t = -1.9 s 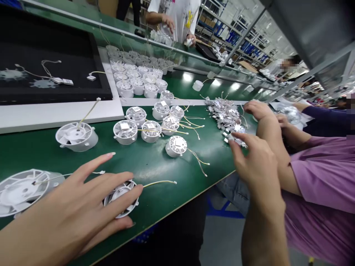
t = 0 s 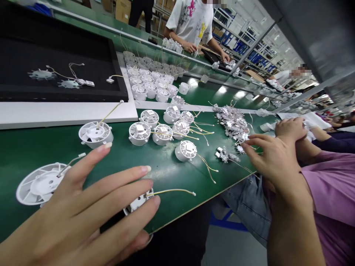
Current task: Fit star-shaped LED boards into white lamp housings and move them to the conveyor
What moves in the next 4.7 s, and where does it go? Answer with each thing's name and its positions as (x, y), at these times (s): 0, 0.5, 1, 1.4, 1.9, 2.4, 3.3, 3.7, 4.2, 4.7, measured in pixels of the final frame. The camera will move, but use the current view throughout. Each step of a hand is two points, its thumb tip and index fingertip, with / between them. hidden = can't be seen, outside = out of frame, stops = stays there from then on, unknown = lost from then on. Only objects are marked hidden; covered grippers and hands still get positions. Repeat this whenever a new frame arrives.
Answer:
white lamp housing: (139, 201) (134, 206) (134, 206) (134, 206) (134, 206) (134, 206) (134, 206) (141, 204) (143, 202) (146, 201)
star-shaped LED board: (234, 157) (190, 168) (135, 202) (137, 198) (138, 193) (134, 191) (145, 190) (146, 201) (147, 199) (148, 198)
left hand: (126, 215)/(152, 212) (129, 218)/(148, 185) (136, 214)/(146, 190) (132, 187)/(141, 190) (130, 180)/(148, 168) (116, 180)/(139, 171) (138, 205)/(150, 171) (134, 232)/(144, 193) (140, 222)/(148, 186) (143, 218)/(152, 188)
right hand: (242, 145)/(241, 149) (227, 127)/(227, 141) (155, 155)/(154, 173) (126, 190)/(137, 199) (136, 185)/(144, 200) (137, 194)/(126, 193) (145, 182)/(153, 194) (149, 191)/(159, 200) (150, 190)/(159, 200) (153, 188)/(156, 199)

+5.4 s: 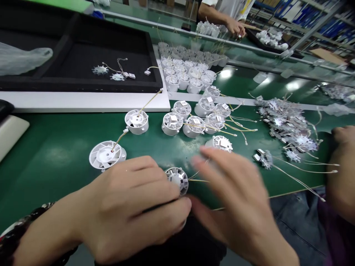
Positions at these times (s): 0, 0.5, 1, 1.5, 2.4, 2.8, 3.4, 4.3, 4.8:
white lamp housing: (176, 181) (191, 143) stops
white lamp housing: (107, 155) (107, 155) (136, 168) (163, 180) (169, 180) hidden hidden (163, 182) (168, 183)
star-shaped LED board: (176, 179) (192, 140) stops
star-shaped LED board: (263, 158) (263, 158) (263, 158) (263, 158) (266, 151) (180, 178) (179, 189) (179, 181) (170, 182)
left hand: (166, 203)/(180, 215) (164, 227)/(163, 241) (171, 188)/(173, 169) (173, 192)/(178, 183) (180, 197)/(191, 177) (185, 193)/(194, 166) (185, 187)/(189, 175) (184, 195)/(198, 163) (172, 202)/(177, 173)
right hand: (193, 184)/(190, 161) (134, 153)/(115, 151) (176, 167)/(165, 173) (212, 178)/(201, 172) (280, 154)/(274, 158) (191, 166)/(190, 185) (182, 174)/(190, 199) (179, 181)/(189, 201) (179, 178)/(188, 191)

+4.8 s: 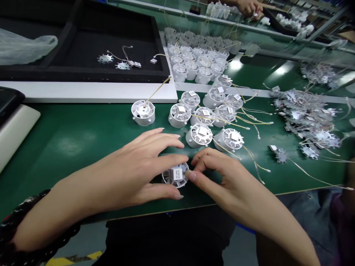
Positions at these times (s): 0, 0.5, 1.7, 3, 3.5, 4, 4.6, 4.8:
white lamp housing: (175, 174) (174, 173) (172, 134) stops
white lamp housing: (143, 112) (143, 112) (143, 132) (177, 192) (183, 191) (174, 199) stops
star-shaped LED board: (177, 174) (176, 172) (172, 131) stops
star-shaped LED board: (280, 155) (280, 155) (280, 155) (289, 154) (290, 156) (203, 165) (192, 179) (192, 182)
left hand: (179, 192)/(185, 165) (184, 181)/(182, 169) (154, 137)/(133, 138) (176, 205)/(193, 196) (179, 191)/(204, 187) (189, 175)/(197, 164) (212, 188)/(199, 175) (202, 166)/(203, 169)
right hand: (187, 170)/(195, 183) (184, 168)/(196, 182) (190, 168)/(188, 175) (292, 155)/(289, 153) (317, 153)/(298, 164) (219, 156)/(215, 182) (203, 168)/(206, 195) (201, 180)/(195, 182)

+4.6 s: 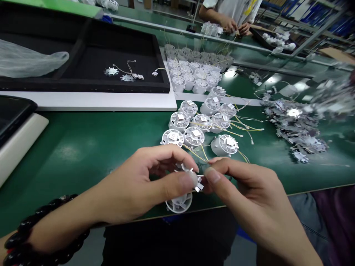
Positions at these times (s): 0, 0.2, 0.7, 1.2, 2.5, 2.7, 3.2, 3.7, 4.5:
white lamp housing: (179, 200) (179, 200) (179, 200) (179, 200) (180, 197) (178, 196) (176, 194) (170, 190) (163, 170)
white lamp housing with LED board: (179, 121) (179, 121) (179, 121) (179, 121) (179, 121) (179, 121) (179, 121) (179, 121) (94, 137)
star-shaped LED board: (192, 180) (192, 182) (189, 187) (191, 186) (180, 193) (179, 192) (180, 193) (175, 192) (164, 174)
left hand: (210, 186)/(199, 176) (201, 167)/(202, 169) (198, 197)/(211, 174) (198, 186)/(204, 172) (173, 221)/(185, 186) (172, 212)/(187, 187) (176, 204)/(188, 182) (169, 203)/(180, 180) (103, 130)/(103, 109)
right hand: (202, 170)/(205, 195) (201, 181)/(195, 182) (192, 181)/(199, 201) (196, 198)/(195, 198) (186, 188)/(197, 200) (191, 187)/(191, 198) (204, 187)/(188, 192) (206, 157)/(198, 151) (144, 199)/(159, 134)

